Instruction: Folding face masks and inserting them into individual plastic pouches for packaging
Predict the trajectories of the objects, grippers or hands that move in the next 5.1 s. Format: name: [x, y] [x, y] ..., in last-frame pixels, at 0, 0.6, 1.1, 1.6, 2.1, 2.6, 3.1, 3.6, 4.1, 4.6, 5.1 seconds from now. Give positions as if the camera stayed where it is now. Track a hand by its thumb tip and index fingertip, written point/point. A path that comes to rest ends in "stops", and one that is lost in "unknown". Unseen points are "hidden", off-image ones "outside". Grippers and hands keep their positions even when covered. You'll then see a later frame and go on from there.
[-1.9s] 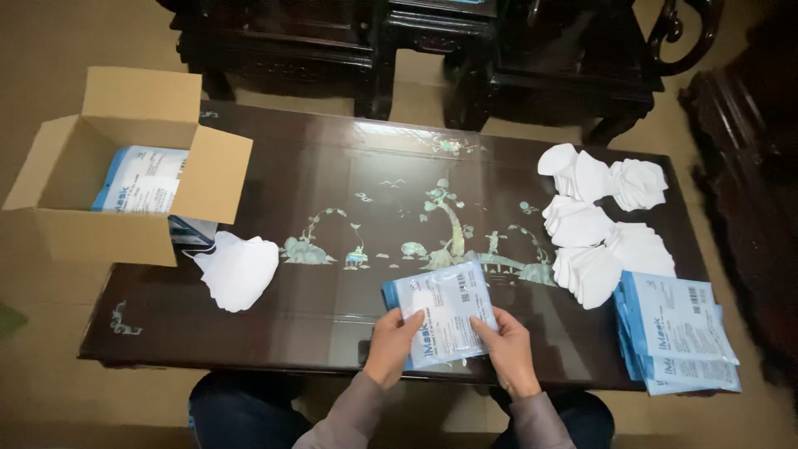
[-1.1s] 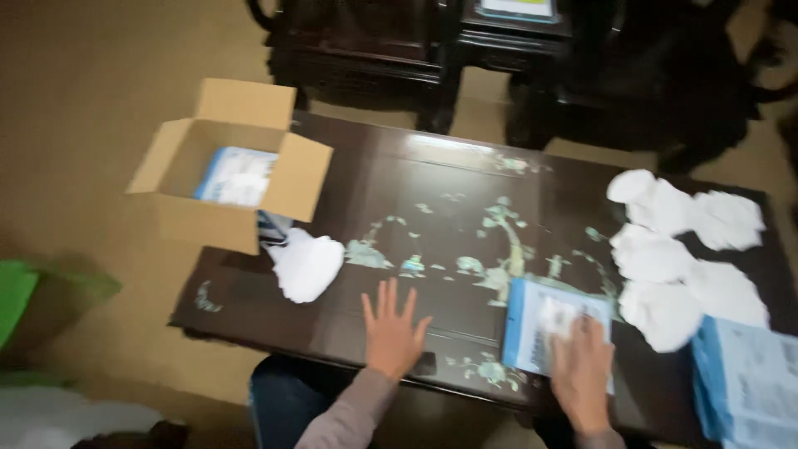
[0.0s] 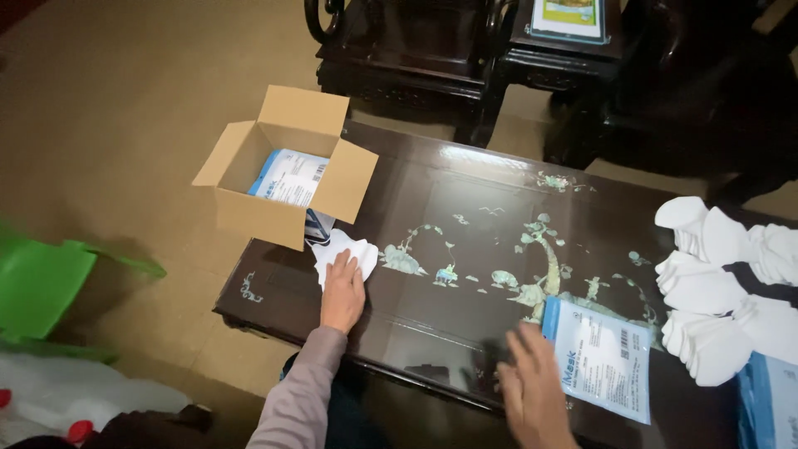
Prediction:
blue and clear plastic mask pouch: [596, 358] [596, 358] [596, 358] [596, 358] [596, 358] [603, 360] [575, 355] [559, 353] [529, 353] [520, 347] [521, 343]
white face mask: [348, 259] [474, 331] [469, 358] [471, 348] [477, 342] [468, 332] [506, 350] [519, 356] hidden hidden hidden
left hand: [357, 269]/[357, 258] [470, 340]/[462, 328] [465, 341]/[464, 329] [470, 346]/[467, 323] [471, 327]/[474, 315] [463, 321]/[466, 324] [500, 336]/[504, 340] [519, 344]/[507, 362] [516, 336]/[532, 342] [504, 340]/[502, 337] [506, 334]/[505, 336]
right hand: [504, 371]/[507, 337] [495, 330]/[502, 336] [478, 351]/[482, 330] [479, 348]/[485, 327] [494, 336]/[492, 339] [551, 344]/[573, 334] [537, 364]/[544, 358] [541, 359]/[543, 355] [507, 374]/[514, 364] [567, 360]/[569, 345] [546, 359]/[549, 348]

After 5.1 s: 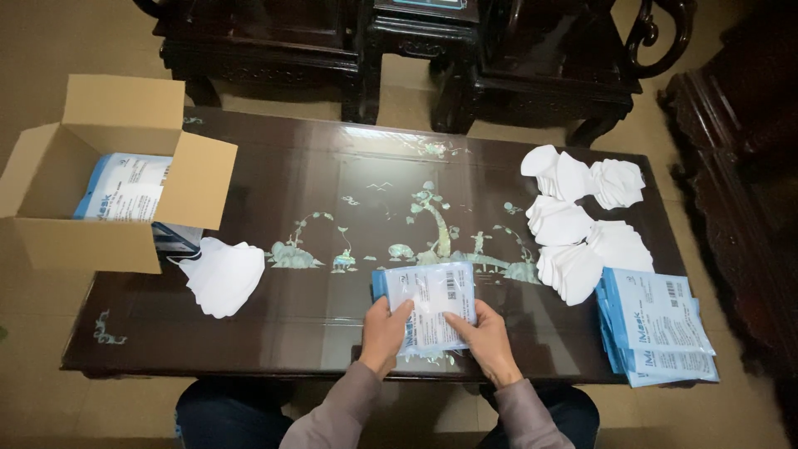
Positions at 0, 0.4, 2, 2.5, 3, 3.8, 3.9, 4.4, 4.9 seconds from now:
blue and clear plastic mask pouch: [425, 308] [427, 295] hidden hidden [501, 313] stops
white face mask: [228, 276] [228, 276] hidden hidden [232, 257] [386, 314] [384, 316] [385, 305] [390, 319]
right hand: [449, 316]/[451, 306] [433, 316]/[448, 289] [738, 18]/[735, 18] unknown

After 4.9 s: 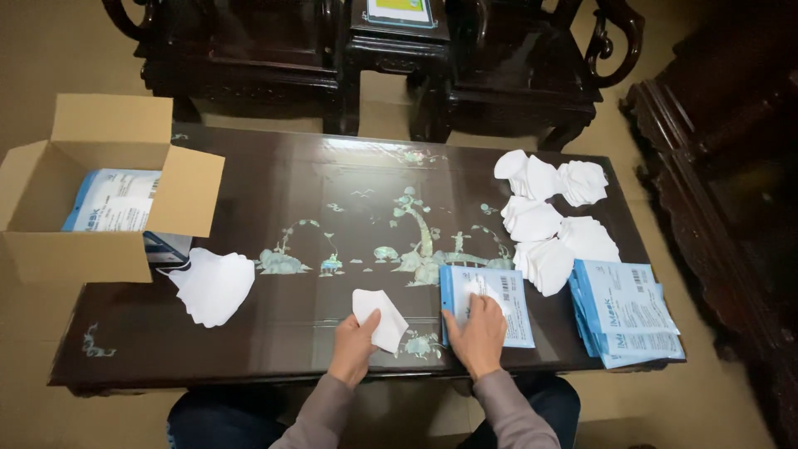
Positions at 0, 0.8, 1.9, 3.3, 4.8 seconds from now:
blue and clear plastic mask pouch: [486, 307] [460, 309] [422, 324] [494, 311] [495, 313]
white face mask: [379, 319] [423, 319] hidden hidden hidden
white face mask: hidden hidden [216, 284] [216, 284] [343, 273]
left hand: [377, 312]/[380, 315] [421, 317]/[410, 331] [405, 313]/[397, 325] [307, 279]/[290, 258] [328, 288]/[322, 278]
right hand: [447, 312]/[470, 303] [444, 318]/[446, 314] [461, 315]/[467, 300] [454, 320]/[461, 294] [399, 297]/[394, 296]

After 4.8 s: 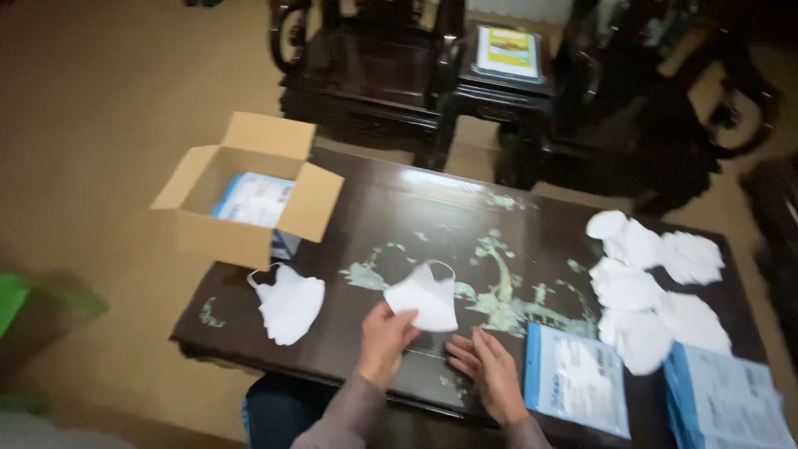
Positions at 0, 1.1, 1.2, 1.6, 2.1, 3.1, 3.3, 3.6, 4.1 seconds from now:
blue and clear plastic mask pouch: [576, 379] [576, 379] [576, 379] [577, 375] [541, 364] [501, 357] [496, 362] [494, 357] [505, 359]
white face mask: [424, 299] [450, 341] [446, 341] [435, 341] [488, 360] hidden hidden hidden hidden
left hand: [411, 311]/[405, 300] [440, 334]/[445, 327] [445, 332]/[451, 330] [437, 331]/[439, 332] [486, 353]/[489, 357] [494, 350]/[508, 354] [488, 353]/[498, 354] [480, 344]/[481, 346] [478, 355]/[477, 329]
right hand: [476, 335]/[470, 333] [469, 343]/[466, 353] [467, 341]/[463, 350] [528, 362]/[559, 358] [513, 382]/[518, 375] [498, 377]/[506, 370] [536, 359]/[540, 349] [531, 360]/[535, 349] [489, 353]/[503, 330]

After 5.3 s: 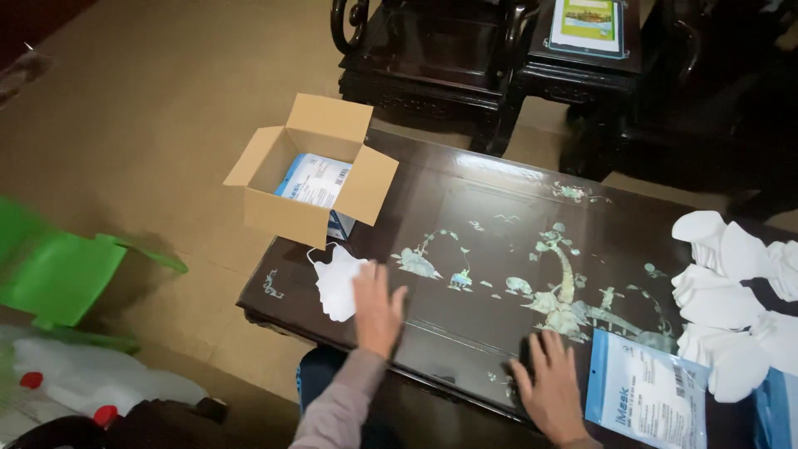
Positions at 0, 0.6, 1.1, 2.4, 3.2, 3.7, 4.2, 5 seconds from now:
blue and clear plastic mask pouch: [646, 393] [646, 393] [646, 393] [646, 393] [650, 396] [611, 383] [598, 381] [558, 368]
white face mask: [340, 283] [346, 275] [366, 272] [491, 359] [497, 344] [548, 377] [558, 377] hidden
left hand: [407, 290]/[384, 267] [368, 290]/[355, 277] [358, 271]/[359, 266] [493, 346]/[492, 339] [497, 334]/[500, 340] [546, 367]/[549, 377] [558, 366]/[547, 381] [543, 356]/[539, 356]
right hand: [514, 366]/[534, 336] [509, 366]/[528, 338] [519, 363]/[532, 340] [501, 353]/[499, 351] [595, 380]/[624, 381] [581, 389]/[583, 384] [573, 387]/[577, 387] [596, 369]/[592, 359]

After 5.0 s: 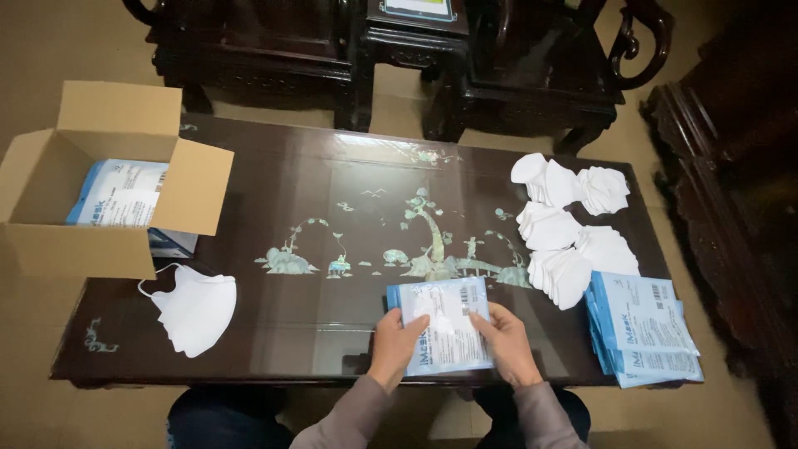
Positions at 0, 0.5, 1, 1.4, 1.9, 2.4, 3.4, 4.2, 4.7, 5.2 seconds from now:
blue and clear plastic mask pouch: [440, 327] [444, 329] [499, 322] [513, 318] [513, 325] [513, 325] [513, 325] [513, 325] [517, 323] [474, 319]
white face mask: hidden hidden [196, 308] [196, 308] [192, 297] [278, 263] [387, 334] [392, 313] [388, 319] [425, 332]
left hand: [426, 319]/[423, 320] [420, 319]/[407, 308] [360, 311]/[343, 287] [354, 307]/[336, 284] [226, 307]/[204, 296] [268, 265]/[274, 271] [383, 327]/[378, 310] [388, 305]/[392, 305] [384, 309]/[392, 310] [421, 320]/[426, 333]
right hand: [472, 316]/[468, 307] [428, 321]/[445, 296] [486, 315]/[500, 299] [472, 320]/[488, 292] [396, 334]/[408, 305] [409, 316]/[413, 301] [391, 327]/[394, 310] [419, 314]/[423, 309] [484, 324]/[495, 324] [460, 326]/[462, 325]

